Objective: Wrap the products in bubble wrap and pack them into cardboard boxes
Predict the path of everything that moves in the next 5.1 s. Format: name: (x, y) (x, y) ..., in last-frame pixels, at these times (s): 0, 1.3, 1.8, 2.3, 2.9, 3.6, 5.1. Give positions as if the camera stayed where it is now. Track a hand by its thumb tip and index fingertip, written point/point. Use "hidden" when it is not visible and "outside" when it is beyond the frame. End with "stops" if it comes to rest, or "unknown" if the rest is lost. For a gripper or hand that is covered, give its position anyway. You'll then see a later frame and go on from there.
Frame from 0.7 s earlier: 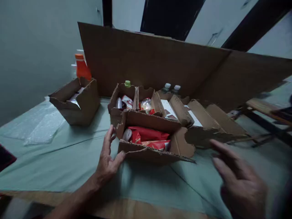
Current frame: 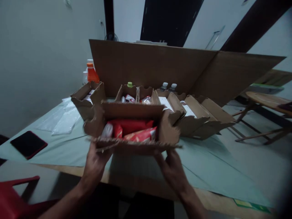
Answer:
cardboard box of red packets: (132, 130) (118, 146) (114, 123) (106, 119) (109, 105) (108, 101) (108, 101)
cardboard box of white and purple cartons: (89, 100) (89, 100) (89, 100) (89, 100) (89, 100) (89, 100) (137, 126)
left hand: (115, 143)/(111, 136) (91, 141)/(88, 130) (101, 131)/(97, 123) (89, 126)/(95, 125) (100, 120)/(99, 119) (83, 105)/(85, 98) (108, 124)/(114, 119)
right hand: (155, 148)/(155, 138) (140, 159)/(143, 148) (124, 146)/(130, 134) (119, 153)/(117, 138) (121, 149)/(119, 139) (121, 148)/(119, 142) (146, 138)/(152, 132)

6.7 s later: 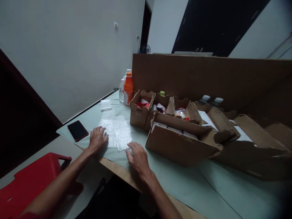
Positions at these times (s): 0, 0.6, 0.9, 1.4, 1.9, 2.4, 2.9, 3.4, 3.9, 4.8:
narrow bubble wrap sheet: (122, 133) (121, 132) (122, 127) (132, 153) (152, 170) (161, 173) (157, 173) (161, 172) (156, 172) (160, 174)
wide bubble wrap sheet: (107, 130) (108, 129) (108, 130) (107, 124) (104, 124) stops
left hand: (106, 135)/(106, 131) (104, 127)/(106, 123) (104, 127)/(107, 123) (100, 116)/(101, 113) (145, 162)/(153, 155) (136, 156)/(142, 152) (134, 155)/(138, 154) (135, 162)/(137, 163) (143, 171)/(152, 164) (134, 161)/(136, 151)
right hand: (127, 150)/(126, 148) (125, 137)/(125, 138) (119, 136)/(119, 136) (152, 169)/(148, 167) (158, 174)/(153, 165) (191, 188)/(185, 180) (188, 183)/(181, 182) (199, 200)/(185, 191) (160, 176)/(154, 167) (185, 186)/(188, 177)

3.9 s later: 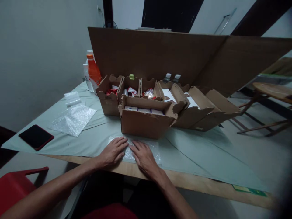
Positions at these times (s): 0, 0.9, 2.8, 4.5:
narrow bubble wrap sheet: (133, 150) (137, 150) (153, 113) (90, 85)
left hand: (122, 153)/(129, 145) (112, 147)/(114, 138) (137, 103)/(135, 106) (123, 126)/(106, 103)
right hand: (136, 152)/(131, 146) (156, 153)/(158, 145) (181, 103)/(176, 109) (161, 122)/(164, 113)

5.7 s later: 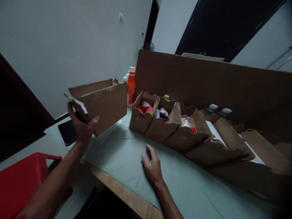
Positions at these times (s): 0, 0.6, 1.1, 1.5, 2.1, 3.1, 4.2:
cardboard box of white and purple cartons: (101, 106) (126, 107) (126, 107) (126, 107) (126, 107) (126, 107) (129, 107)
wide bubble wrap sheet: (108, 131) (108, 131) (104, 124) (99, 118) (103, 116) (95, 118) (97, 118)
left hand: (99, 117)/(72, 102) (118, 131)/(114, 119) (103, 120)/(101, 121) (87, 110)/(88, 110) (92, 115)/(92, 116) (109, 123)/(110, 116) (123, 119)/(120, 112)
right hand: (143, 153)/(145, 143) (144, 155)/(143, 151) (145, 155)/(143, 152) (145, 154)/(142, 152) (145, 154)/(142, 153) (145, 154)/(143, 152) (149, 154)/(145, 152)

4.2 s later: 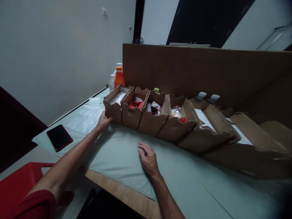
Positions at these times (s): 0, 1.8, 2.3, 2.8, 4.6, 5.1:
bunch of small bubble wrap pieces: hidden hidden hidden hidden (191, 188) (178, 182)
left hand: (113, 117)/(110, 110) (177, 176)/(183, 173) (176, 176)/(182, 173) (175, 174)/(180, 172) (172, 183)/(181, 183) (166, 176)/(174, 161)

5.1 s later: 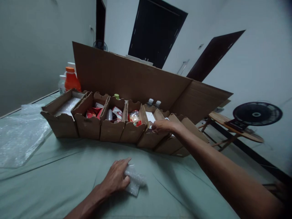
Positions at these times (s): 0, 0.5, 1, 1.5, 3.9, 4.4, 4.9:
narrow bubble wrap sheet: (68, 106) (68, 106) (68, 106) (68, 106) (68, 106) (68, 106) (69, 93)
bunch of small bubble wrap pieces: (134, 179) (133, 180) (118, 174) (113, 170) (62, 175) (18, 131) (33, 130)
left hand: (125, 178)/(132, 160) (125, 176)/(128, 172) (107, 179)/(120, 158) (108, 169)/(110, 156) (50, 190)/(59, 170) (18, 124)/(1, 109) (51, 135)/(41, 121)

